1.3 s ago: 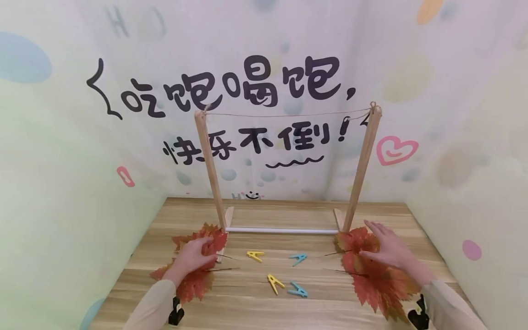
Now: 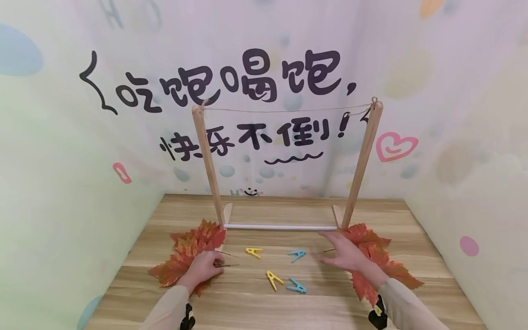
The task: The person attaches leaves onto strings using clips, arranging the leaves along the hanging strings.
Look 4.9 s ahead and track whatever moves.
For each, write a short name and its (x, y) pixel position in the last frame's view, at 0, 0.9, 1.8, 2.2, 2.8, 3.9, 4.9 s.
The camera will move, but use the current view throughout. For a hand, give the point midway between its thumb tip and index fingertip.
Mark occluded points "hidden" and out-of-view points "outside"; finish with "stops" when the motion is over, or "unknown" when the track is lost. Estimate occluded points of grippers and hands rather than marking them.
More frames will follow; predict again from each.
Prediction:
red-orange maple leaf: (174, 270) (175, 269) (172, 259) (174, 254) (178, 246) (222, 241) (239, 212)
yellow clothespin: (273, 279) (273, 279) (273, 279) (273, 278) (271, 277) (279, 242) (281, 193)
left hand: (224, 266) (224, 265) (218, 250) (220, 248) (221, 244) (234, 211) (239, 182)
right hand: (319, 245) (303, 251) (276, 272) (272, 279) (274, 282) (282, 243) (287, 195)

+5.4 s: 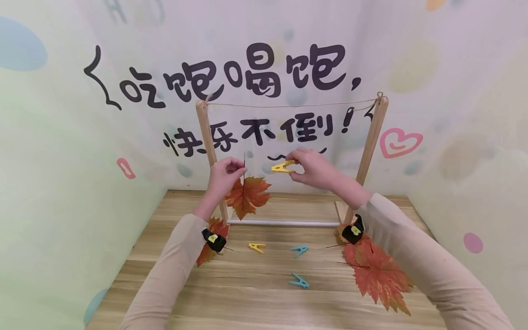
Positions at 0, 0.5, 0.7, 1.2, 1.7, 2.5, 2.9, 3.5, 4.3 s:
red-orange maple leaf: (247, 195) (246, 183) (245, 176) (245, 163) (246, 160) (244, 160) (243, 160) stops
yellow clothespin: (281, 168) (278, 149) (275, 139) (267, 125) (259, 113) (253, 103) (248, 101) (248, 99) (239, 102)
left hand: (244, 167) (243, 151) (241, 143) (237, 126) (236, 120) stops
right hand: (288, 169) (285, 149) (280, 139) (273, 125) (263, 110) (258, 100) (254, 99) (253, 96) (245, 98)

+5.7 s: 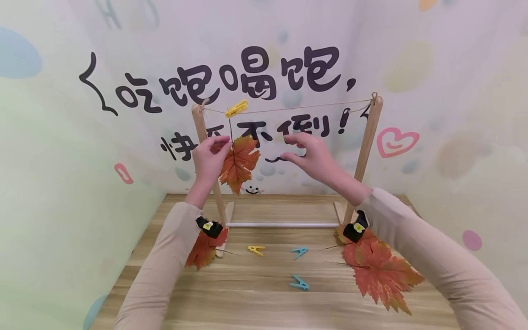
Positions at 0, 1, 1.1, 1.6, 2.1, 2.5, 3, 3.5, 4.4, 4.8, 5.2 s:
red-orange maple leaf: (205, 246) (205, 246) (205, 246) (205, 246) (205, 246) (205, 246) (205, 246) (192, 236) (186, 239) (190, 245) (196, 249)
left hand: (229, 140) (223, 196) (224, 201) (229, 226) (226, 246) (226, 249) (227, 251) (228, 254) (229, 244) (231, 241) (231, 239)
right hand: (281, 147) (302, 190) (302, 195) (298, 214) (293, 226) (284, 230) (274, 232) (271, 236) (261, 245) (259, 250) (260, 255)

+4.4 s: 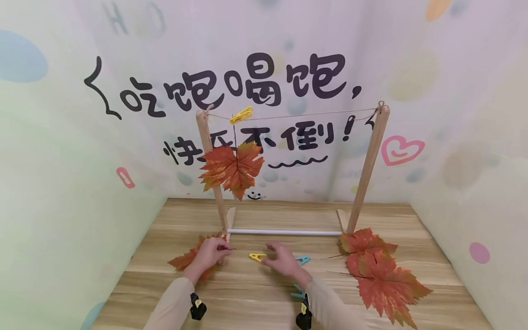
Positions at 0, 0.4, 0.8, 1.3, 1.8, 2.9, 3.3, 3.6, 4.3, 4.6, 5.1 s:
red-orange maple leaf: (193, 258) (199, 267) (204, 269) (208, 270) (215, 263) (252, 230) (261, 216) (265, 208) (269, 191) (272, 180) (273, 174)
yellow clothespin: (257, 257) (257, 257) (259, 260) (264, 259) (269, 252) (285, 215) (288, 196) (291, 177) (293, 146) (293, 137) (289, 127)
left hand: (231, 250) (232, 248) (233, 245) (233, 241) (236, 231) (261, 202) (268, 188) (271, 177) (273, 153) (273, 143) (271, 134)
right hand: (263, 252) (261, 257) (262, 262) (267, 260) (273, 253) (291, 215) (293, 195) (296, 176) (297, 146) (296, 136) (292, 123)

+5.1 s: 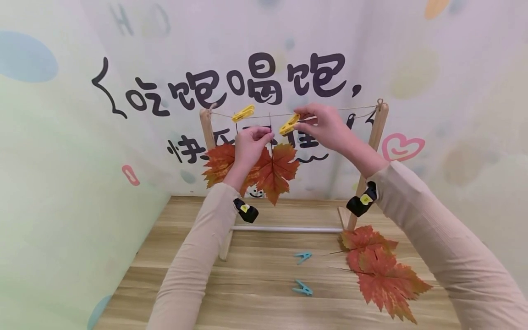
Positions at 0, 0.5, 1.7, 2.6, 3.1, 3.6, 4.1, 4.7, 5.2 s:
yellow clothespin: (290, 125) (282, 112) stops
left hand: (272, 132) (271, 132) (270, 129) (272, 131) (274, 130) (271, 129) (281, 149) (307, 176) (319, 197)
right hand: (293, 121) (288, 110) (282, 106) (281, 108) (289, 104) (299, 111) (310, 139) (334, 169) (342, 196)

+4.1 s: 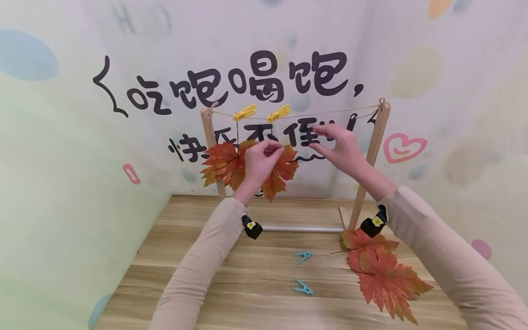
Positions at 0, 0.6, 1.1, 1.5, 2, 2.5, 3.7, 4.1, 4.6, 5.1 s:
large red maple leaf: (388, 280) (388, 280) (388, 280) (388, 280) (388, 280) (388, 280) (383, 274) (382, 273) (377, 269) (368, 262)
left hand: (282, 147) (307, 174) (319, 196) (330, 213) (340, 236) (344, 254) (345, 271) (345, 269) (346, 255) (347, 243)
right hand: (311, 138) (335, 167) (342, 195) (353, 209) (365, 223) (371, 230) (371, 239) (371, 240) (371, 238) (370, 229)

